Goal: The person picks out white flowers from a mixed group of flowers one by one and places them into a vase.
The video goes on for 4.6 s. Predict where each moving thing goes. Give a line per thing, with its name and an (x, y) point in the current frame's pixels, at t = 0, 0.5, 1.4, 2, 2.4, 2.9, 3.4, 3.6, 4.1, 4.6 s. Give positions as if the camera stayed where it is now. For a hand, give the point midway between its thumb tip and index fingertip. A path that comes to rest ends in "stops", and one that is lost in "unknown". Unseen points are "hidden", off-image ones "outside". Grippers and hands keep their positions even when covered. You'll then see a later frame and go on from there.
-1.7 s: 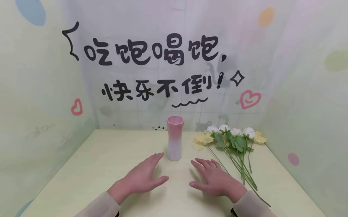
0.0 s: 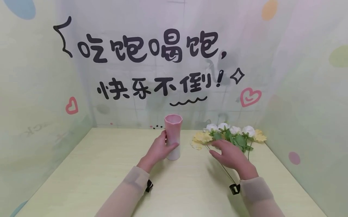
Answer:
yellow flower with bare stem: (213, 153) (213, 153) (207, 154) (197, 154) stops
white rose with leafy stem: (249, 146) (249, 146) (249, 146) (249, 146) (249, 146) (248, 144) (247, 142) (245, 136) (232, 127) (217, 119)
right hand: (205, 149) (217, 161) (212, 167) (202, 163) (234, 155) unknown

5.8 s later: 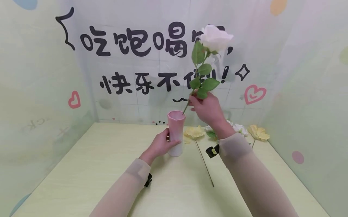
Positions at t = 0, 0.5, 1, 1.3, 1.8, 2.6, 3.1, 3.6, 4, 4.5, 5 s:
white rose with leafy stem: (199, 75) (182, 91) (180, 104) (174, 109) (170, 114) stops
right hand: (185, 98) (175, 113) (175, 117) (176, 121) (185, 124) (206, 144) (225, 150) (239, 154) (238, 159) stops

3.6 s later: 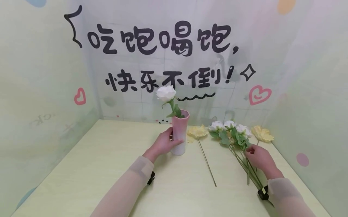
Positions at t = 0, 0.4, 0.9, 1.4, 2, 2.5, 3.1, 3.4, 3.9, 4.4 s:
white rose with leafy stem: (241, 144) (241, 144) (241, 145) (241, 146) (238, 139) (232, 125) (220, 119) (218, 112) (214, 98) (218, 80)
right hand: (241, 151) (240, 156) (240, 158) (241, 155) (237, 149) (228, 138) (216, 133) (212, 126) (207, 114) (203, 99)

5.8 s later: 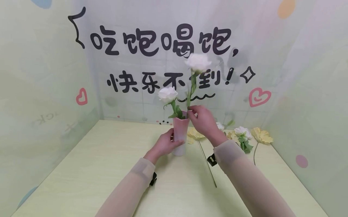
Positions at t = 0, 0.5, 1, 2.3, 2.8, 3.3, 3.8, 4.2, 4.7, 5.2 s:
white rose with leafy stem: (190, 96) (185, 106) stops
pinkish-white rose with leafy stem: (245, 151) (245, 151) (245, 151) (245, 151) (244, 153) (245, 150) (244, 143) (242, 135) (240, 128) (234, 121)
right hand: (183, 110) (183, 113) (197, 119) (237, 147) (239, 154) (240, 153) (241, 149) (238, 139) (234, 133) (230, 126)

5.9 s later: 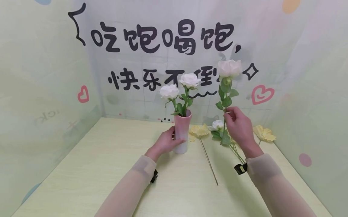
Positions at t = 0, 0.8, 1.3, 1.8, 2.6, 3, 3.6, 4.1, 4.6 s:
pinkish-white rose with leafy stem: (225, 105) (229, 86) (229, 85) (216, 84) (189, 92) (185, 100) (183, 110) stops
right hand: (220, 112) (216, 98) (213, 95) (202, 96) (185, 102) (183, 107) (189, 112) (200, 119) (218, 124)

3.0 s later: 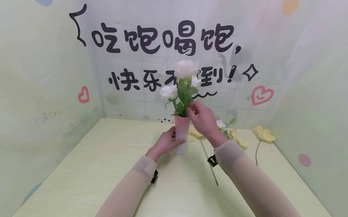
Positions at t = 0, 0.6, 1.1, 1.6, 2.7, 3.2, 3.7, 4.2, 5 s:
pinkish-white rose with leafy stem: (185, 100) (183, 111) stops
white rose with leafy stem: (225, 133) (225, 133) (225, 133) (225, 133) (225, 133) (235, 147) (232, 144) (232, 137) (229, 128)
right hand: (183, 108) (190, 113) (200, 119) (218, 125) (228, 148) (228, 150) (225, 147) (223, 138) (218, 128)

